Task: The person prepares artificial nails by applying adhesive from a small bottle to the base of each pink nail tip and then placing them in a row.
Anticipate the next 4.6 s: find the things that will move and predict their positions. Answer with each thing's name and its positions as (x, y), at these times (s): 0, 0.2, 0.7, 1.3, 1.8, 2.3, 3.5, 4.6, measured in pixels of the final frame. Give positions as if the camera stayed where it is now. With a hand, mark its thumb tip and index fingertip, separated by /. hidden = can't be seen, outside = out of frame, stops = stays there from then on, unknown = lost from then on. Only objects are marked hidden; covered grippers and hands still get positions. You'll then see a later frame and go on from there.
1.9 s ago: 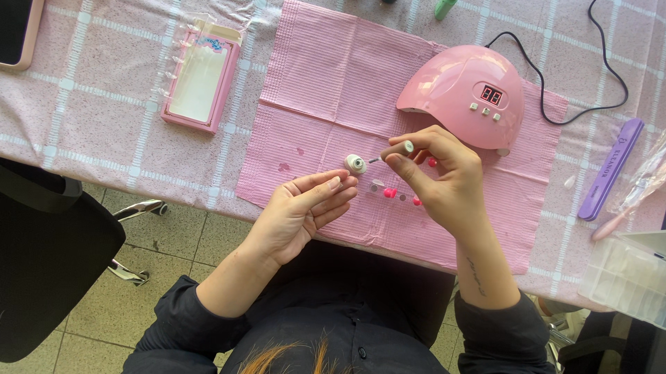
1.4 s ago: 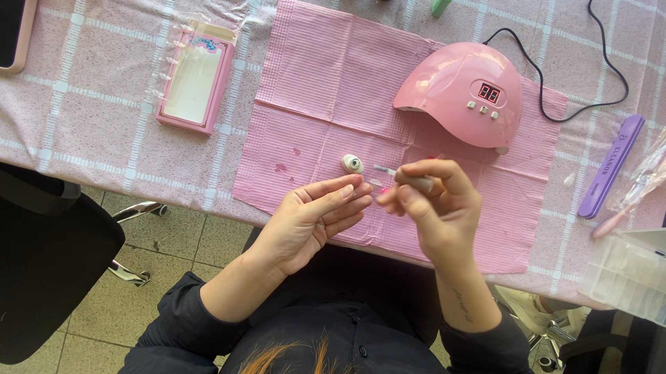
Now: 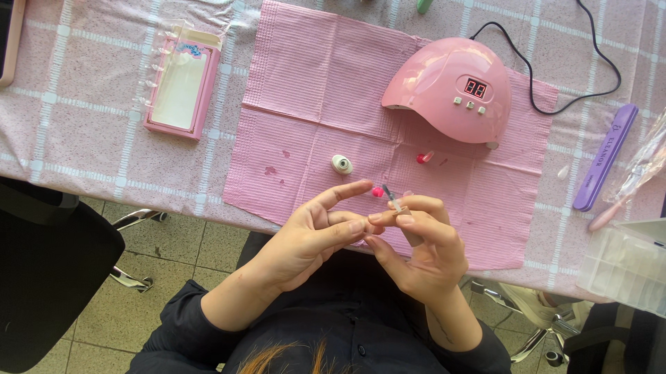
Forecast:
bottle cap with applicator brush: (407, 220) (408, 225) (460, 222) (423, 243) (428, 202) (362, 157) (356, 170) (390, 224)
clear artificial nail tip: (373, 225) (373, 227) (377, 236) (383, 248) (378, 248) (320, 206) (321, 203) (355, 243)
left hand: (361, 227)/(368, 184) (366, 232)/(374, 188) (366, 233)/(381, 200) (374, 241)/(390, 217) (369, 241)/(382, 215) (308, 203)/(321, 177) (309, 200)/(318, 174) (344, 239)/(361, 198)
right hand: (364, 237)/(397, 218) (366, 243)/(401, 224) (463, 240)/(457, 217) (418, 256)/(409, 238) (419, 210)/(409, 196) (348, 158)/(348, 148) (339, 176)/(336, 168) (374, 231)/(368, 223)

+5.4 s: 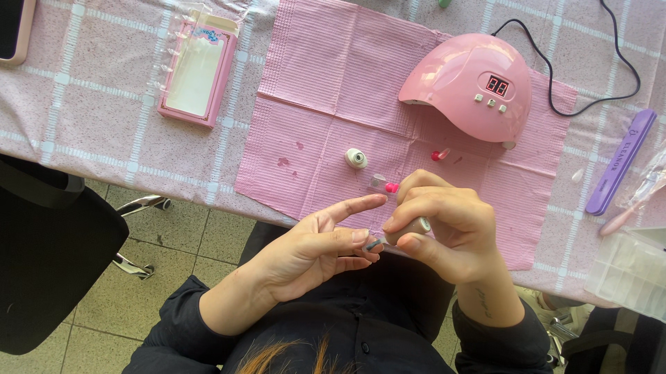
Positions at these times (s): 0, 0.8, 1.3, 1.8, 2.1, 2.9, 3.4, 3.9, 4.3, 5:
bottle cap with applicator brush: (408, 231) (379, 151) (364, 156) stops
clear artificial nail tip: (374, 242) (351, 233) (353, 231) (356, 233) (381, 232) (414, 245) (530, 200) (514, 179) (510, 151) (497, 117)
pink UV nail lamp: (469, 85) (469, 85) (469, 85) (469, 85) (469, 85) (469, 85) (469, 85) (483, 83) (519, 58) (537, 42)
left hand: (364, 235)/(380, 198) (341, 225)/(357, 193) (343, 224)/(359, 192) (347, 229)/(364, 190) (374, 228)/(382, 187) (405, 233)/(405, 192) (489, 173)/(526, 111) (445, 110)/(555, 40) (515, 76)/(581, 8) (547, 55)/outside
right hand: (399, 236)/(390, 229) (365, 152)/(362, 142) (358, 163)/(351, 137) (381, 178)/(381, 130) (380, 249)/(405, 207) (412, 257)/(461, 224) (522, 208)/(580, 183) (507, 188)/(544, 166) (504, 156)/(531, 145) (495, 123)/(509, 113)

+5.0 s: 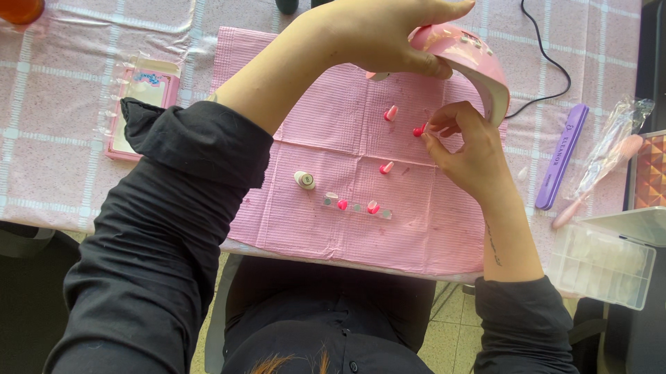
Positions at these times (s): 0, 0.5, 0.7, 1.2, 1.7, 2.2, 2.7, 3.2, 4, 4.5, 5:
left hand: (445, 72)/(468, 6) (444, 74)/(465, 15) (441, 74)/(465, 14) (440, 75)/(460, 17) (441, 74)/(459, 29) (439, 74)/(454, 40) (441, 73)/(436, 54) (438, 74)/(443, 51) (436, 74)/(441, 52) (435, 73)/(451, 33) (435, 71)/(460, 16)

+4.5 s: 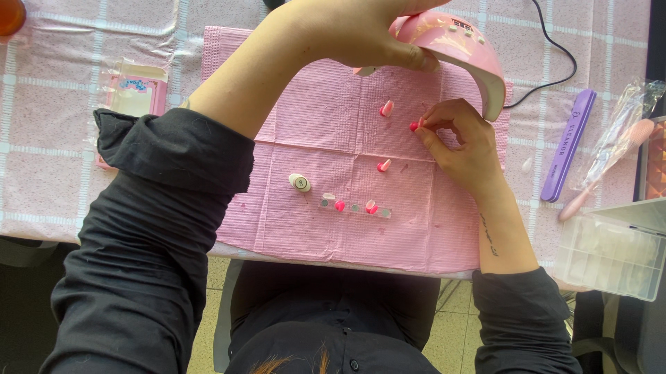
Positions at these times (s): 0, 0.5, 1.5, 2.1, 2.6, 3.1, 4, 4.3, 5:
clear artificial nail tip: (419, 123) (420, 123) (421, 123) (425, 116) (426, 115) (428, 133) (422, 141) (421, 141) (418, 145)
left hand: (428, 68)/(445, 23) (428, 66)/(454, 5) (431, 66)/(456, 1) (430, 66)/(452, 1) (431, 67)/(451, 0) (431, 68)/(452, 2) (429, 67)/outside stops
right hand: (420, 128)/(427, 124) (420, 129)/(427, 125) (421, 128)/(429, 109) (429, 120)/(434, 112) (431, 115)/(434, 110) (425, 135)/(439, 130) (422, 144)/(433, 146) (423, 142)/(433, 149) (423, 149)/(423, 146)

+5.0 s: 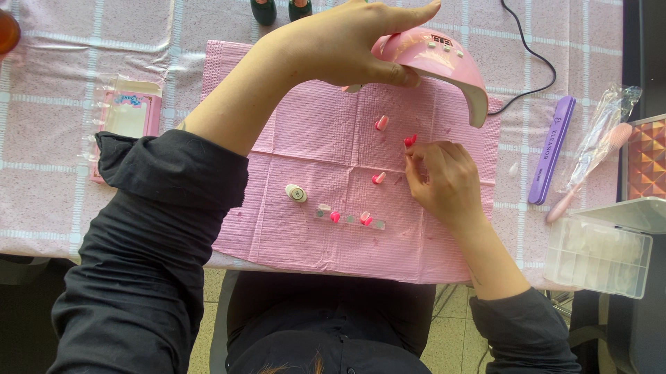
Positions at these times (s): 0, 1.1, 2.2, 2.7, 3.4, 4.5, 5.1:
clear artificial nail tip: (407, 153) (395, 149) stops
right hand: (412, 156)/(412, 153) (393, 156)/(408, 156) stops

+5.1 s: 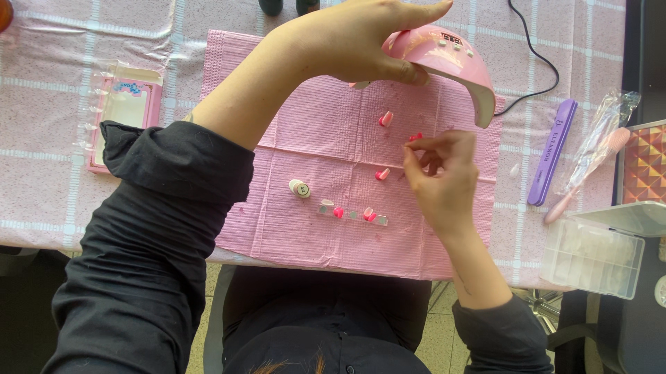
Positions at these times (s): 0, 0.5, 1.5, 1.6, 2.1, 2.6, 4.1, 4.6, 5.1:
clear artificial nail tip: (405, 144) (432, 148) (430, 141) (431, 141) (424, 138) hidden (416, 147) (419, 144) (422, 143)
right hand: (404, 151)/(428, 144) (441, 149)/(470, 145) (431, 147)/(462, 143) (433, 146)/(458, 144) (433, 141)/(427, 140) (422, 145)/(419, 151) (430, 152)/(417, 156) (424, 151)/(424, 159) (425, 147)/(428, 152)

